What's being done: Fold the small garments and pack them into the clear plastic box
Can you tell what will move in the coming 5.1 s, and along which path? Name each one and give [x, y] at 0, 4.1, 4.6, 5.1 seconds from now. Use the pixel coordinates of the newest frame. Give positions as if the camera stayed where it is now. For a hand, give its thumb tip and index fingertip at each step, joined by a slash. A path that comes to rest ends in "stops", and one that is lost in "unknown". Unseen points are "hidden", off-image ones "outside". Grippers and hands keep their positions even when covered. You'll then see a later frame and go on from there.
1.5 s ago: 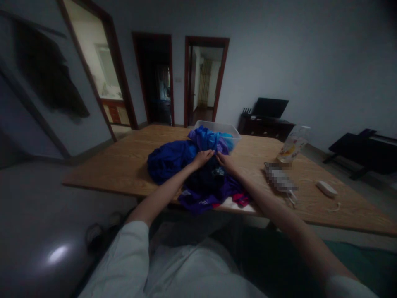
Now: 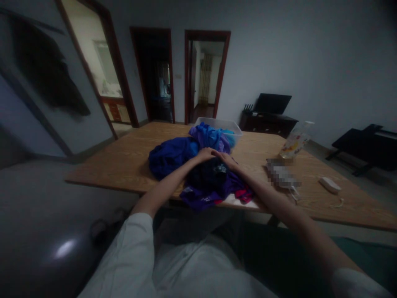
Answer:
right hand: [216, 153]/[211, 155] [215, 160]/[215, 145] [219, 153]/[220, 150] [225, 147]/[221, 147]

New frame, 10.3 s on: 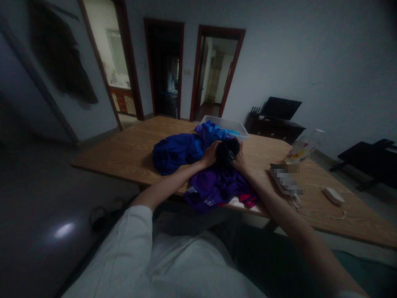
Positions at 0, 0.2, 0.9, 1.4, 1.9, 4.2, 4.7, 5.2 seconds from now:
black garment with white print: [227, 153] [221, 149] [227, 151] [229, 151] [228, 151] [234, 154] [230, 144] [225, 132]
left hand: [219, 151]/[223, 143] [217, 146]/[217, 140] [224, 153]/[224, 138] [226, 157]/[232, 145] [226, 155]/[230, 144] [228, 164]/[230, 143] [224, 143]/[222, 130] [229, 125]/[225, 114]

